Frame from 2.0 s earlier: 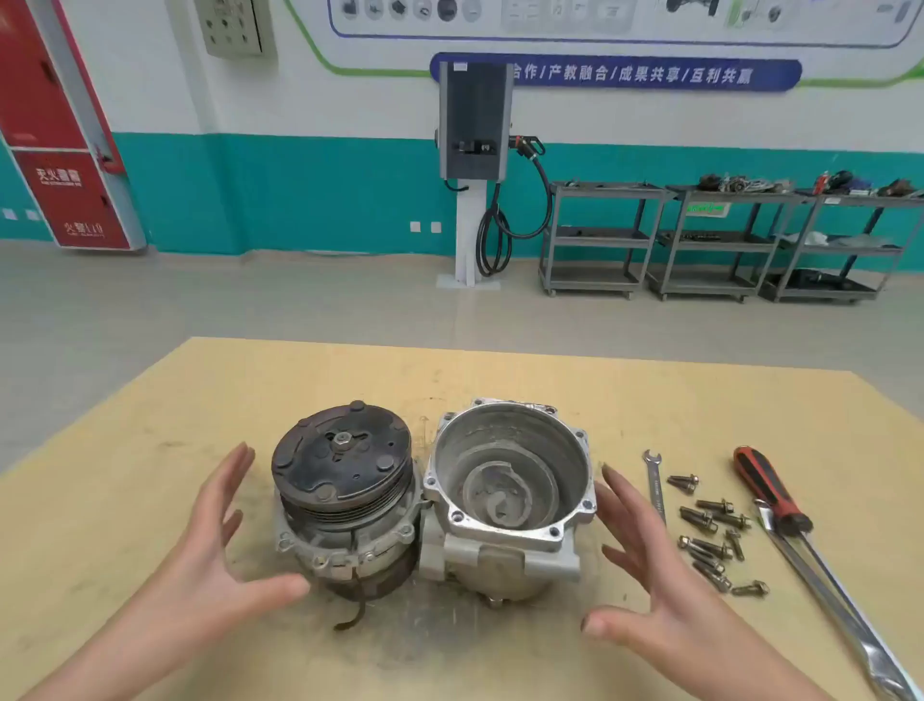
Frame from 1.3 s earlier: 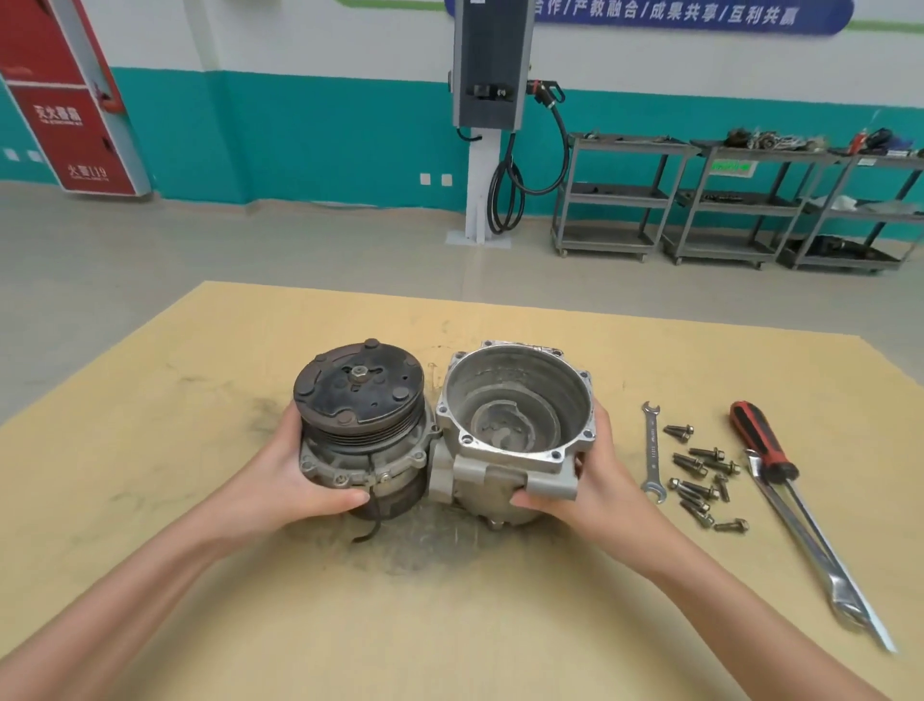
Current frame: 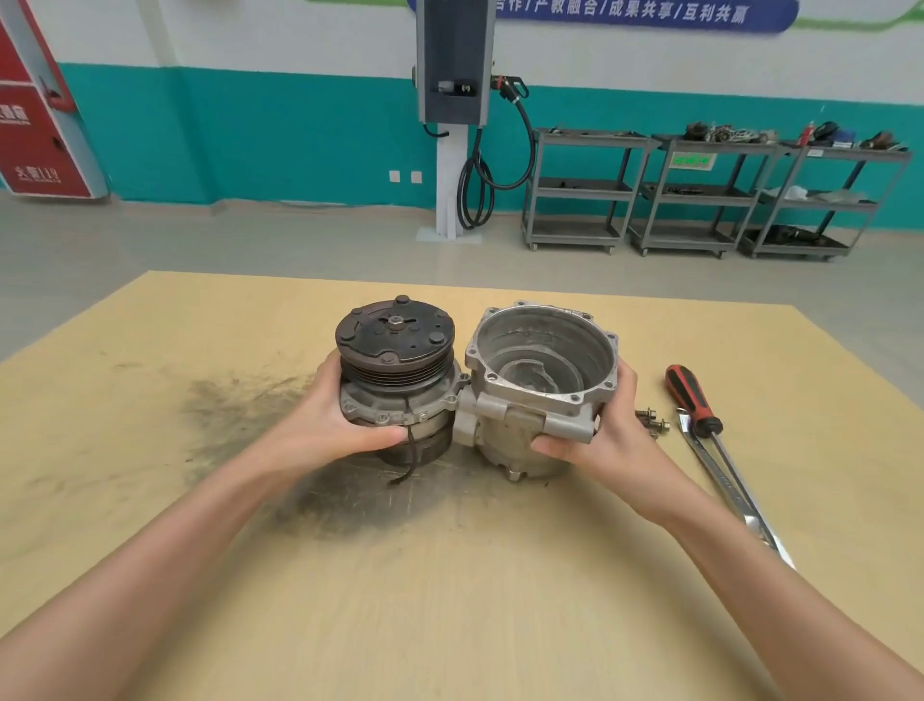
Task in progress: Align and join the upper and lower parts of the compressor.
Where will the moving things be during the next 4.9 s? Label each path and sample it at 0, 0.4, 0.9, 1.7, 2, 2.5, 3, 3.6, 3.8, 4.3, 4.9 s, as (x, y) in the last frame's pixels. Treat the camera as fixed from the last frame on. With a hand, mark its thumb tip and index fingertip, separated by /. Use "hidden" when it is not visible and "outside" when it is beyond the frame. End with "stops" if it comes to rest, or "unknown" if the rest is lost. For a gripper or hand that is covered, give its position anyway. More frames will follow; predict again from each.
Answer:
compressor upper part with black pulley: (399, 379) (394, 389) (394, 389) (379, 381) (377, 387) (385, 398) (378, 401) (371, 401) (371, 401) (361, 400) (358, 409)
silver compressor lower housing: (537, 393) (532, 400) (532, 400) (536, 413) (534, 408) (545, 415) (554, 429) (514, 408) (514, 407) (514, 417) (514, 417)
left hand: (407, 438)/(381, 342) (373, 456)/(336, 354) (444, 374)/(401, 263) (407, 338)/(412, 294) (401, 349)/(415, 302) (424, 372)/(441, 311) (423, 365)/(423, 306) (422, 363)/(408, 303) (423, 363)/(407, 299) (295, 303)/(307, 293) (322, 426)/(326, 366)
right hand: (533, 446)/(586, 347) (570, 459)/(591, 349) (530, 372)/(533, 359) (545, 461)/(574, 452) (541, 456)/(557, 429) (592, 458)/(599, 439) (545, 449)/(538, 397) (518, 414)/(533, 420) (523, 420)/(522, 417) (313, 382)/(293, 268) (305, 370)/(302, 322)

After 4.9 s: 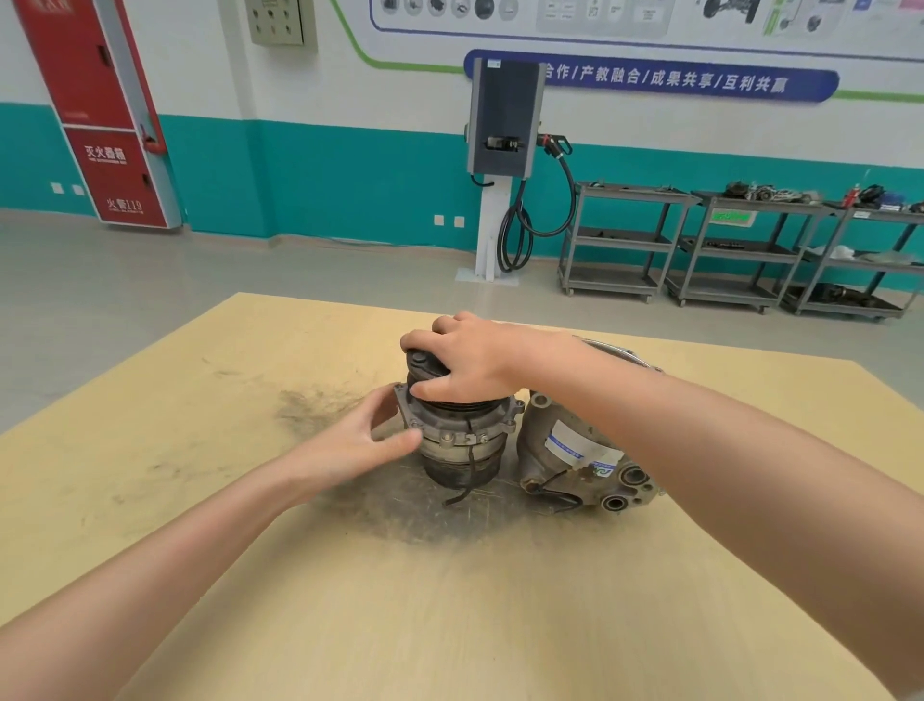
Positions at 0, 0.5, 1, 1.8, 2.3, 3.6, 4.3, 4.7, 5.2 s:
compressor upper part with black pulley: (459, 418) (458, 415) (455, 412) (436, 331) (598, 231) (644, 328) stops
silver compressor lower housing: (585, 441) (585, 441) (585, 441) (585, 441) (585, 441) (585, 441) (602, 434) stops
left hand: (428, 430)/(415, 381) (438, 466)/(426, 388) (465, 467)/(446, 381) (439, 396)/(437, 305) (584, 316)/(587, 222) (634, 322)/(616, 296) (609, 391)/(569, 304) (591, 352)/(553, 299) (588, 390)/(564, 333)
right hand: (408, 380)/(401, 340) (433, 412)/(402, 335) (433, 406)/(398, 346) (407, 310)/(372, 256) (595, 180)/(530, 134) (647, 313)/(594, 259) (646, 317)/(589, 264) (643, 314)/(585, 255) (628, 308)/(587, 266)

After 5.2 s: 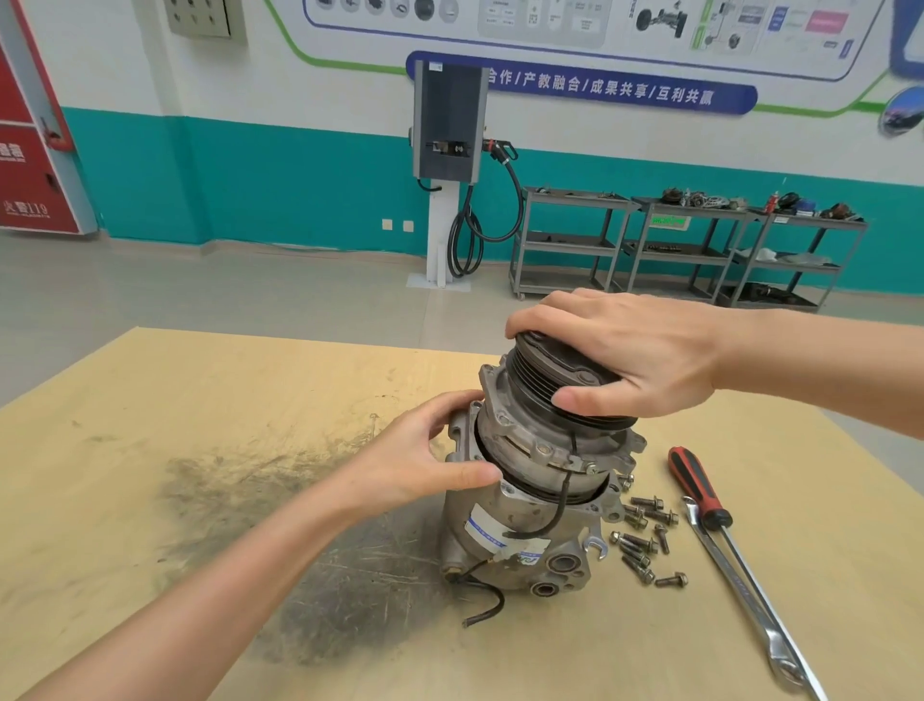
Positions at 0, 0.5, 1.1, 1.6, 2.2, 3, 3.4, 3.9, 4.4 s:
compressor upper part with black pulley: (560, 422) (560, 414) (547, 456) (548, 457) (546, 459) (551, 455) (546, 455) (559, 451) (554, 445)
silver compressor lower housing: (523, 526) (520, 523) (516, 538) (508, 544) (508, 544) (517, 540) (511, 537) (526, 533) (523, 535)
left hand: (510, 478)/(489, 392) (506, 483)/(484, 395) (491, 502)/(488, 404) (409, 429)/(421, 435) (436, 465)/(443, 464) (510, 486)/(507, 394) (509, 472)/(503, 394) (510, 479)/(504, 392) (516, 458)/(497, 396)
right hand: (546, 392)/(505, 329) (536, 383)/(504, 318) (531, 439)/(495, 363) (534, 447)/(492, 360) (542, 467)/(495, 354) (531, 455)/(492, 369) (530, 450)/(489, 370) (536, 440)/(500, 363) (534, 439)/(497, 363)

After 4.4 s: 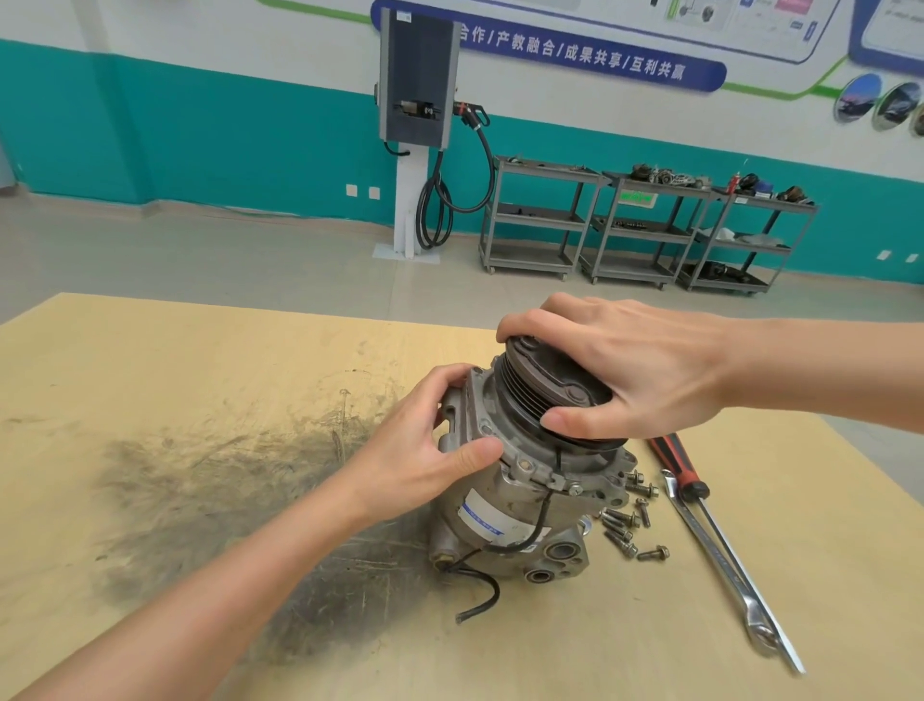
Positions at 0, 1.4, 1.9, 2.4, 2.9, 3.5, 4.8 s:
left hand: (512, 438)/(483, 370) (505, 432)/(475, 355) (418, 489)/(422, 488) (430, 519)/(431, 543) (460, 437)/(451, 382) (516, 435)/(477, 352) (514, 430)/(484, 367)
right hand: (535, 417)/(489, 334) (669, 307)/(617, 268) (668, 419)/(637, 386) (645, 450)/(629, 418) (639, 463)/(617, 404) (621, 443)/(584, 388) (615, 459)/(584, 391)

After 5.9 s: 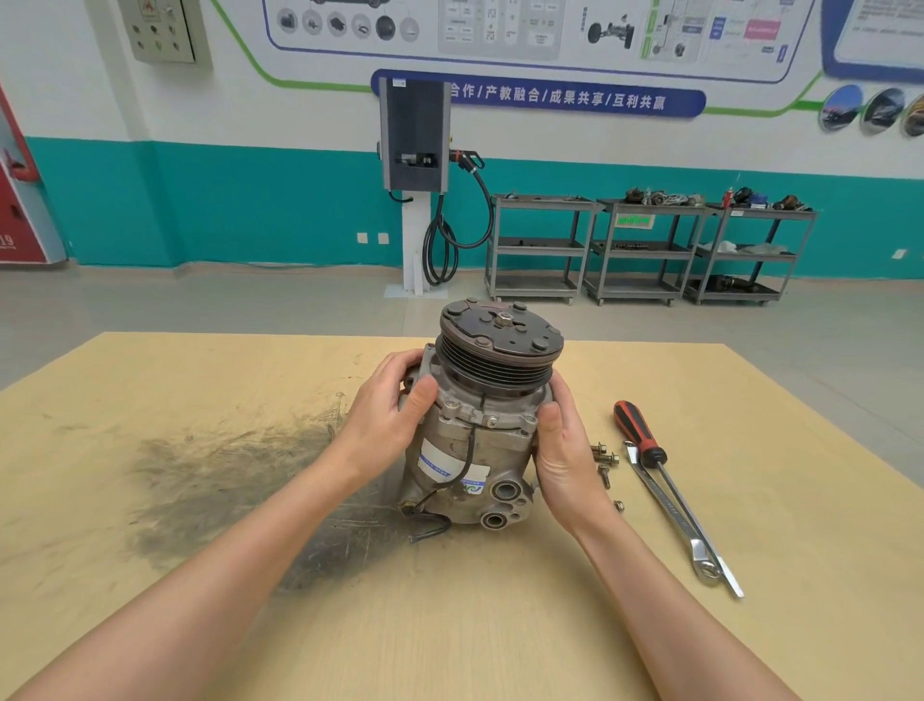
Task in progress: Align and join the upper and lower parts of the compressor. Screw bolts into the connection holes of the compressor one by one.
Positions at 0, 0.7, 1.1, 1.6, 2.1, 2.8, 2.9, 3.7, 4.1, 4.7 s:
compressor upper part with black pulley: (491, 379) (457, 383) stops
silver compressor lower housing: (469, 464) (439, 470) stops
short flanged metal bolt: (618, 506) (618, 506) (618, 506) (618, 506) (600, 457) (572, 380) (543, 379) (517, 402) stops
left hand: (438, 368)/(438, 348) (401, 379)/(407, 349) (352, 437)/(355, 396) (373, 475)/(373, 425) (388, 505)/(375, 427) (378, 493)/(373, 427) (372, 488)/(371, 428) (368, 473)/(373, 427) stops
right hand: (525, 391)/(524, 363) (499, 392)/(501, 367) (580, 402)/(569, 393) (615, 493)/(612, 496) (567, 513)/(585, 493) (572, 375)/(575, 367) (551, 372)/(548, 367) (514, 401)/(512, 397) (508, 405)/(511, 398) (525, 400)/(507, 394)

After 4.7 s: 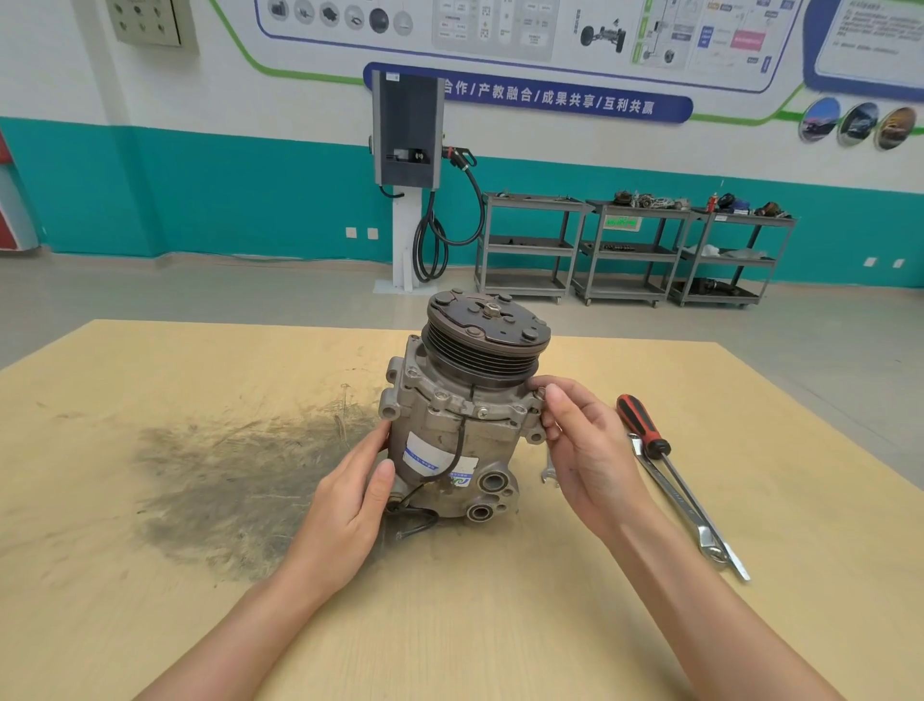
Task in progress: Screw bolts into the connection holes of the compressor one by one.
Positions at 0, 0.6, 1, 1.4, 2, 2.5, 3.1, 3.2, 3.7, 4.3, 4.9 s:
short flanged metal bolt: hidden hidden hidden hidden hidden hidden (616, 459) (614, 458) (617, 432) (534, 394) (520, 401)
right hand: (545, 389)/(527, 383) (532, 390)/(526, 388) (536, 392)/(524, 385) (541, 392)/(530, 386) (532, 390)/(530, 390) (548, 386)/(545, 380) (614, 452)/(614, 443) (612, 456)/(606, 438) (614, 425)/(616, 427) (535, 378)/(536, 379) (526, 395)/(514, 391)

